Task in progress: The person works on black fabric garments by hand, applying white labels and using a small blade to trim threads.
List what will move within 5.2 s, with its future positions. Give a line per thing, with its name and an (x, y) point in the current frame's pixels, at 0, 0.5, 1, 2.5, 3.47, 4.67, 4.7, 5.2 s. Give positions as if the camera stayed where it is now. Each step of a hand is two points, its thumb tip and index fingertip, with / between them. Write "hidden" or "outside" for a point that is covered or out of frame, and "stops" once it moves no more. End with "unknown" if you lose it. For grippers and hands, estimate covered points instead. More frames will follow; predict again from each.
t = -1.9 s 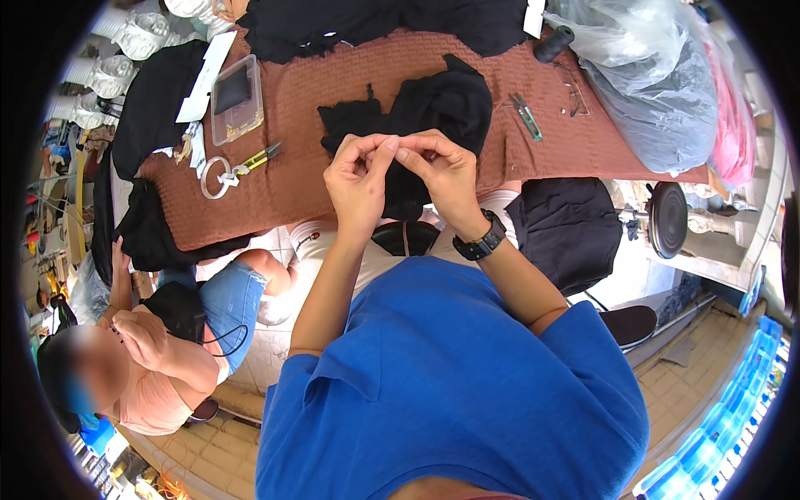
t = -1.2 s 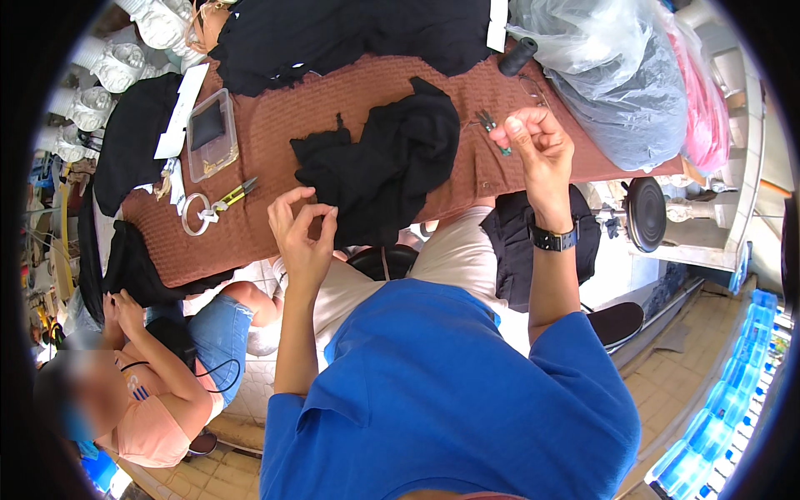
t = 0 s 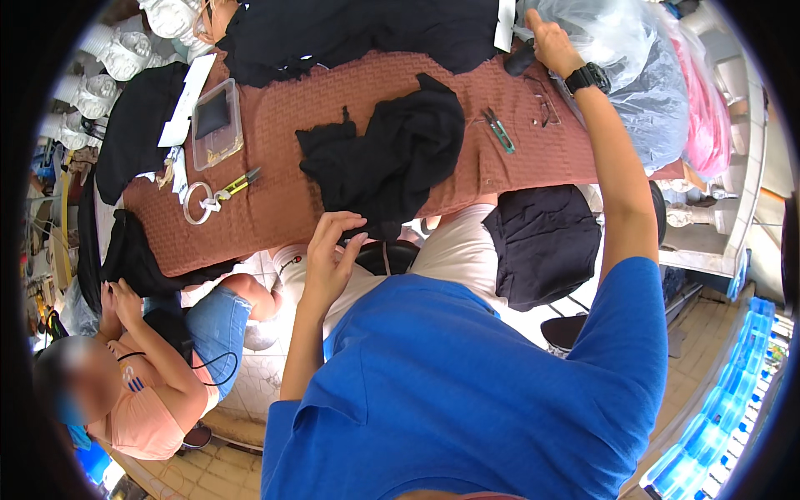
black garment panel: (385, 156) (385, 156) (358, 147) (332, 103) (364, 36) (354, 151) stops
small white label piece: hidden hidden hidden outside hidden (432, 139) stops
left hand: (362, 237)/(361, 223) (307, 195)/(297, 176) (263, 147)/(282, 137) (190, 105)/(201, 93) (158, 120)/(159, 100) (430, 152)/(425, 126) stops
right hand: (536, 36)/(529, 20) (476, 70)/(467, 45) (417, 83)/(402, 93) (489, 42)/(493, 43) (541, 15)/(541, 4) (435, 127)/(432, 124) stops

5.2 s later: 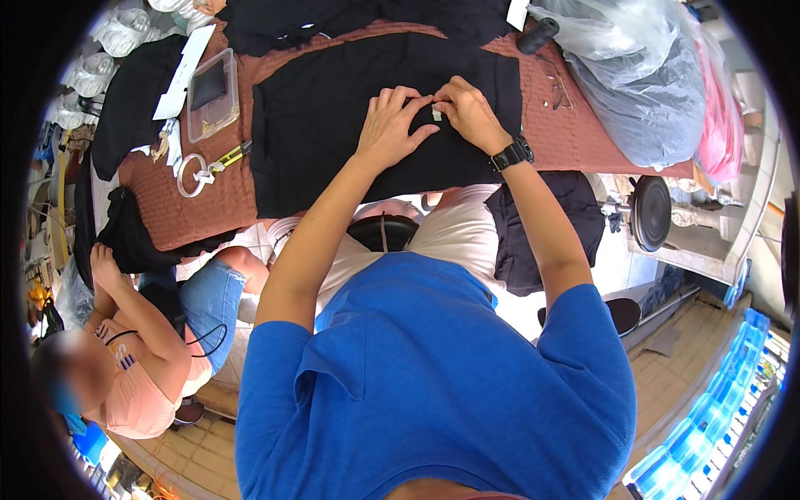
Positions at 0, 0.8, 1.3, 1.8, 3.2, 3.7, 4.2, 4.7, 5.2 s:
small white label piece: (436, 114) (436, 115) (437, 115) (440, 111) (324, 91) (241, 105) hidden hidden hidden
left hand: (435, 129)/(430, 100) (435, 128)/(429, 98) (434, 128)/(429, 98) (434, 131)/(430, 113) (371, 162)/(364, 150) (324, 195)/(317, 188) (347, 156)/(341, 141) (436, 115)/(435, 109) (434, 115)/(430, 113)
right hand: (441, 103)/(441, 99) (438, 103)/(437, 98) (442, 105)/(442, 102) (443, 109)/(444, 101) (330, 90)/(336, 86) (243, 91)/(247, 86) (237, 101)/(249, 66) (465, 129)/(454, 115) (452, 132)/(449, 115)

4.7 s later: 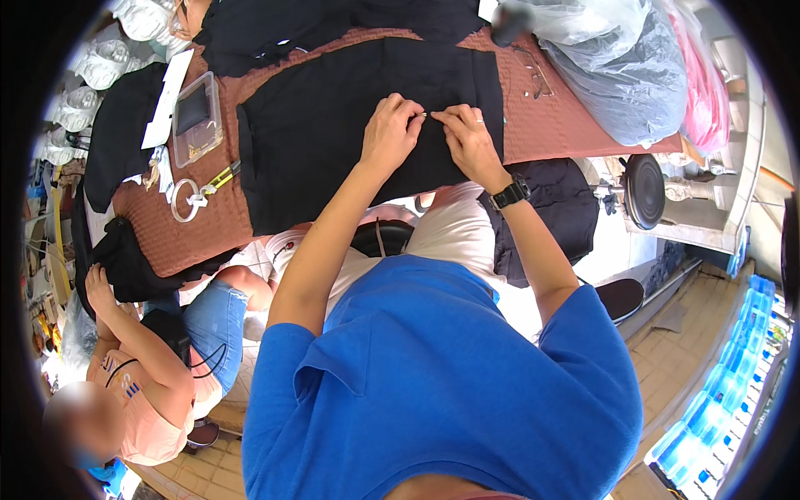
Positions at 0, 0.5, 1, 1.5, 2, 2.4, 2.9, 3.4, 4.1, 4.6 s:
black garment panel: (350, 125) (350, 125) (350, 125) (373, 130) (347, 132) (291, 117) (320, 111) (413, 83) (357, 16) (455, 101)
left hand: (419, 117)/(418, 112) (418, 117)/(414, 116) (374, 158)/(370, 151) (376, 198)/(374, 187) (360, 185)/(354, 168) (280, 166)/(298, 147) (225, 161)/(255, 147) (274, 99)/(280, 104) (135, 78)/(134, 68) (172, 203)/(164, 176)
right hand: (449, 128)/(437, 115) (436, 132)/(432, 116) (462, 122)/(465, 122) (458, 102)/(464, 102) (382, 136)/(387, 128) (241, 353)/(236, 319) (462, 28)/(407, 26) outside outside (701, 150)/(709, 136)

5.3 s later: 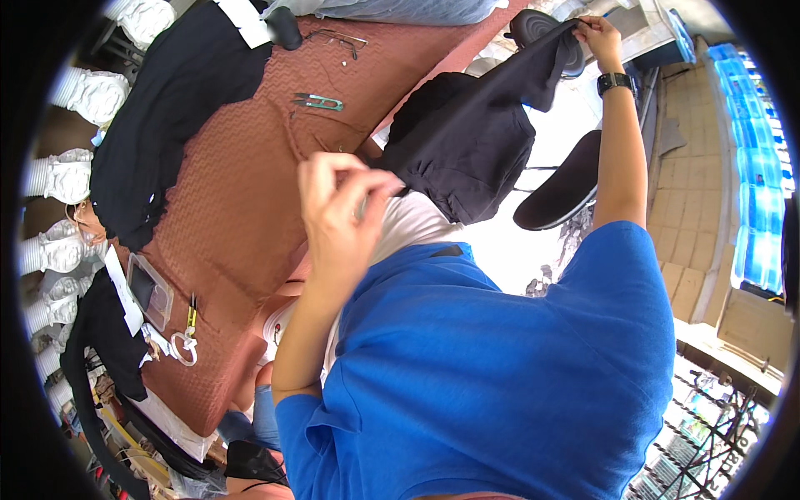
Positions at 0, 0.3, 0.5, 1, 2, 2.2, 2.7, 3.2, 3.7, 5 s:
black garment panel: (472, 115) (458, 123) (357, 153) stops
black garment panel: hidden hidden hidden (150, 121) (135, 163) (115, 179) (130, 438) (117, 316) (147, 456) (260, 227)
white notched template card: (246, 21) (246, 21) (246, 21) (246, 21) (246, 21) (246, 21) outside (250, 28) stops
left hand: (389, 184)/(387, 181) (471, 231)/(470, 225) (458, 244)/(468, 232) (219, 234)/(212, 225) (91, 236)/(99, 217) unknown
right hand: (579, 24)/(579, 20) (566, 63)/(565, 57) (562, 85)/(569, 76) (223, 94)/(217, 82) (155, 224)/(156, 215) (188, 103)/(185, 78) (217, 26)/(225, 8) (175, 274)/(175, 256) (332, 119)/(364, 110) (346, 127)/(351, 109)

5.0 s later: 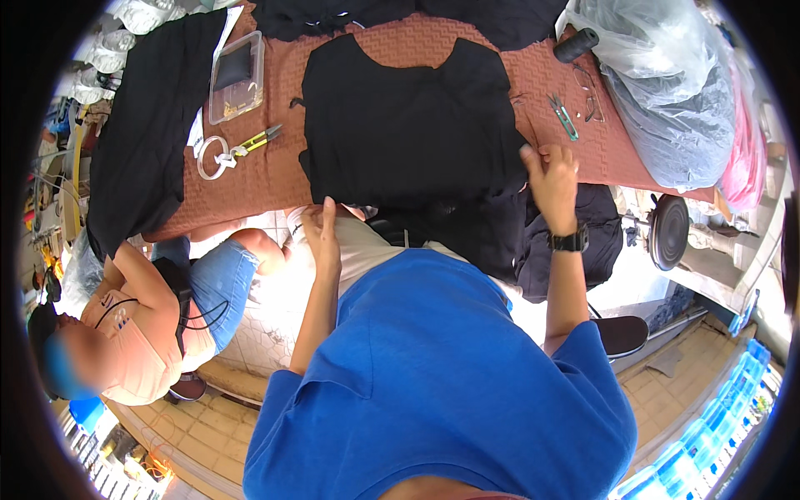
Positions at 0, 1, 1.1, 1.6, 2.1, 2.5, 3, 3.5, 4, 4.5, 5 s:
black garment panel: (410, 144) (449, 169) (456, 170) (400, 137) (423, 151) (427, 154) (420, 151) (432, 151) (441, 181) stops
white notched template card: (562, 21) (562, 21) (562, 21) (562, 21) (562, 21) (562, 21) (562, 21) (562, 21) (562, 21) (562, 21) (572, 3)
left hand: (323, 199)/(319, 205) (447, 105)/(454, 88) (485, 104)/(489, 87) (502, 108)/(505, 81) (313, 76)/(298, 74) (331, 66)/(325, 56) (329, 81)/(331, 64) (296, 66)/(307, 54) (322, 50)/(329, 38) (468, 80)/(473, 57) (472, 64)/(474, 48)
right hand: (532, 152)/(548, 146) (498, 80)/(503, 71) (500, 76)/(505, 70) (511, 60)/(511, 55) (460, 85)/(463, 61) (460, 88)/(465, 58) (456, 88)/(462, 58) (454, 83)/(460, 52) unknown

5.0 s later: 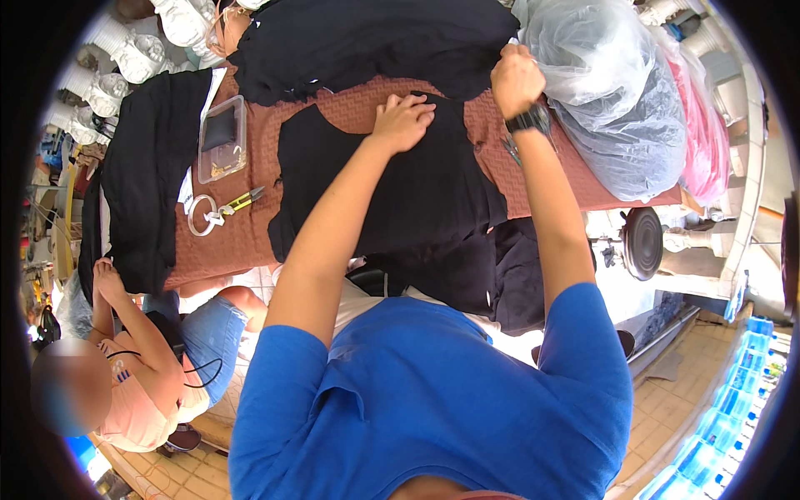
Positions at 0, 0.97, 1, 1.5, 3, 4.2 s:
white notched template card: (512, 45) (404, 173) (403, 174) (402, 166) (403, 153) (401, 152)
left hand: (428, 119)/(429, 104) (408, 191)/(412, 144) (406, 206)/(412, 158) (411, 228)/(408, 186) (335, 146)/(302, 125) (408, 208)/(397, 169)
right hand: (505, 63)/(505, 60) (426, 117)/(423, 101) (424, 116)/(421, 100) (418, 112)/(413, 95) (416, 117)/(415, 96) (415, 118)/(415, 96)

